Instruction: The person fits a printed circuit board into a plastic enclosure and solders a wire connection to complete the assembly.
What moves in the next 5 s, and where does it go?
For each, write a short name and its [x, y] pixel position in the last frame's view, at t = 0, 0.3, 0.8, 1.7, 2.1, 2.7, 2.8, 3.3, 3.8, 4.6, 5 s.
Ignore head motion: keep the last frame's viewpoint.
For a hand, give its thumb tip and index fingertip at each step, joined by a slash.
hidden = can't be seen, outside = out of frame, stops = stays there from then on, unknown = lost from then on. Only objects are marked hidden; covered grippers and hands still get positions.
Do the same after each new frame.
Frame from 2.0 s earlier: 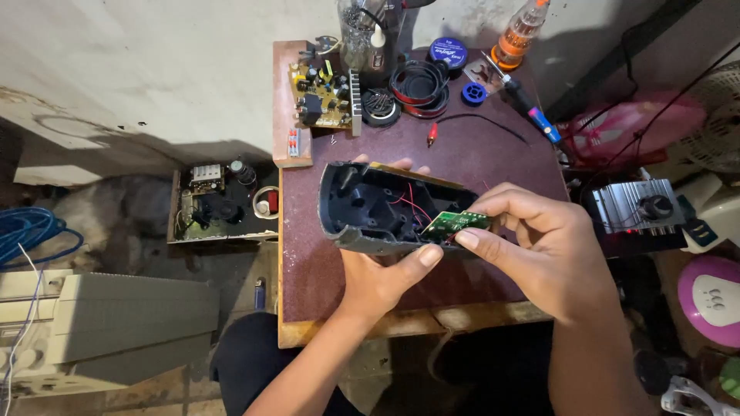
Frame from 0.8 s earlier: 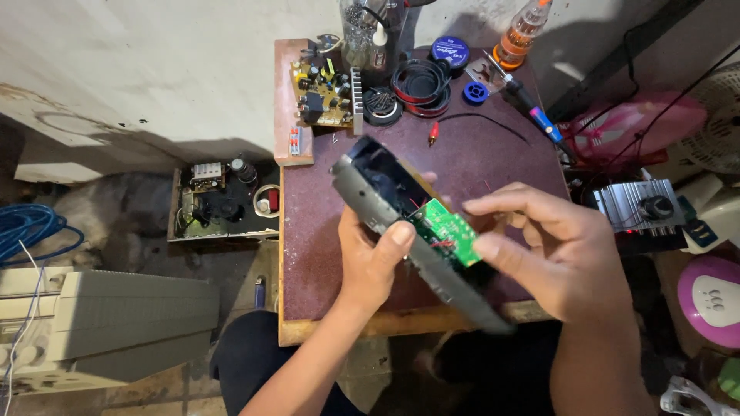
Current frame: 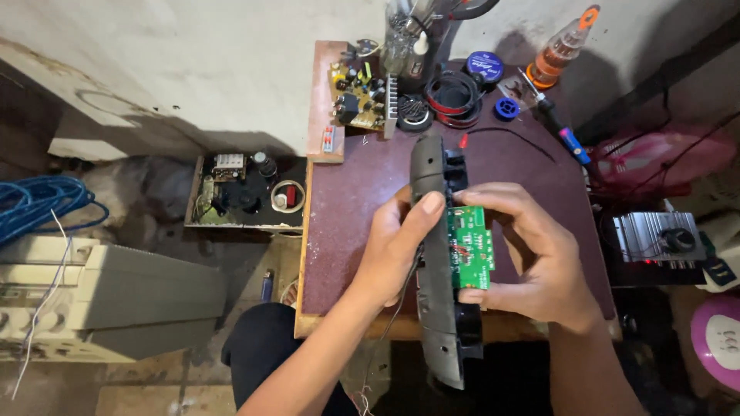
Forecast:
black plastic enclosure: [439, 257] [439, 258] [437, 236] [466, 228] [453, 222] [483, 225] [485, 225] [489, 229] [431, 221] [427, 205] [431, 201]
green circuit board: [469, 247] [472, 245] [462, 228] [493, 203] [479, 193] [515, 205] [519, 207] [522, 214] [460, 204] [453, 198] [460, 196]
left hand: [435, 199]/[448, 198] [438, 195]/[455, 197] [441, 186]/[461, 190] [431, 239]/[433, 206] [419, 246]/[427, 221] [446, 257]/[451, 220] [448, 257]/[453, 220] [432, 251]/[439, 216] [391, 220]/[405, 204] [443, 205]/[457, 189] [446, 210]/[453, 194]
right hand: [462, 296]/[465, 201] [462, 293]/[472, 200] [450, 268]/[465, 191] [472, 233]/[494, 173] [465, 221]/[475, 162] [508, 240]/[510, 178] [514, 239]/[514, 182] [520, 247]/[516, 178] [449, 234]/[467, 177] [447, 225]/[457, 166] [453, 229]/[462, 169]

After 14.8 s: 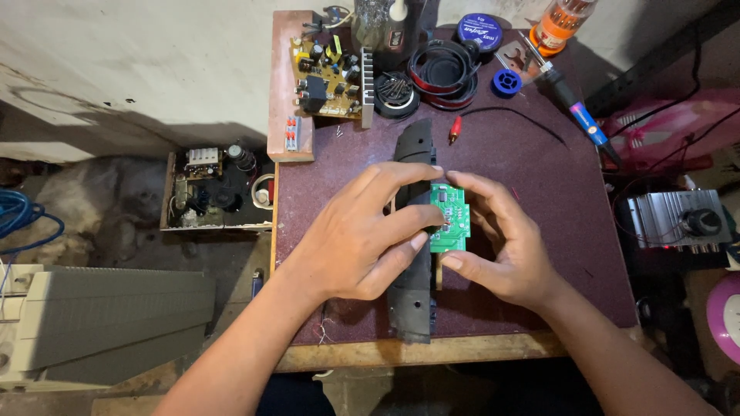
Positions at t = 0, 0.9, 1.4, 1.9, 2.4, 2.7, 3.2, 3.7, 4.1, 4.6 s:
right hand: [448, 257]/[455, 179] [446, 256]/[455, 178] [447, 256]/[456, 176] [446, 255]/[453, 211] [446, 254]/[453, 211] [445, 254]/[452, 211] [441, 256]/[464, 195] [447, 257]/[470, 186] [450, 254]/[468, 182] [540, 165]/[545, 142]

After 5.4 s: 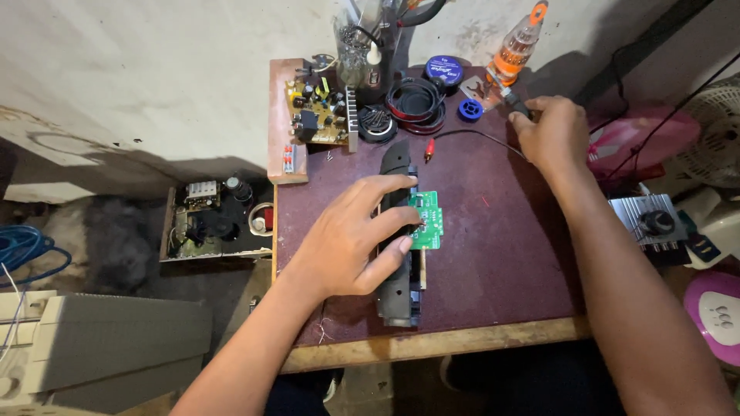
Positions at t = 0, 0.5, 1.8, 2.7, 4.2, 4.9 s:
blue and black soldering iron: [523, 111] [579, 112] [534, 129] [500, 135] stops
right hand: [512, 115]/[527, 107] [585, 131]/[577, 98] [547, 138]/[544, 78] [508, 148]/[507, 92] stops

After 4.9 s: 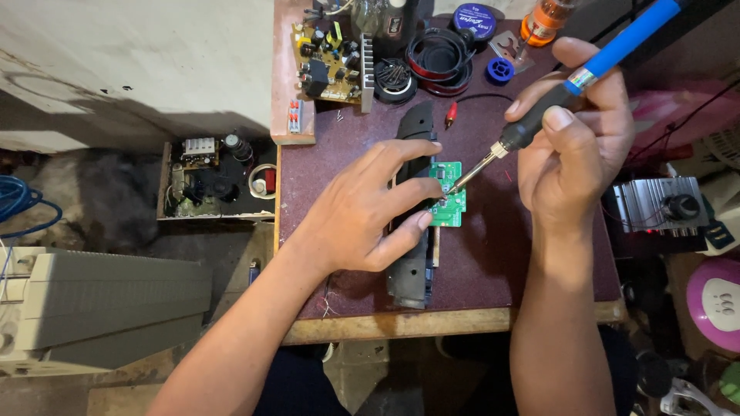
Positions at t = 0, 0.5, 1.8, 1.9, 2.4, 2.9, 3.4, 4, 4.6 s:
right hand: [551, 119]/[557, 51] [551, 118]/[559, 50] [563, 117]/[571, 43] [560, 119]/[568, 46] [553, 120]/[559, 48] [551, 118]/[560, 49] [563, 117]/[571, 43] [554, 118]/[560, 49] [551, 119]/[559, 50]

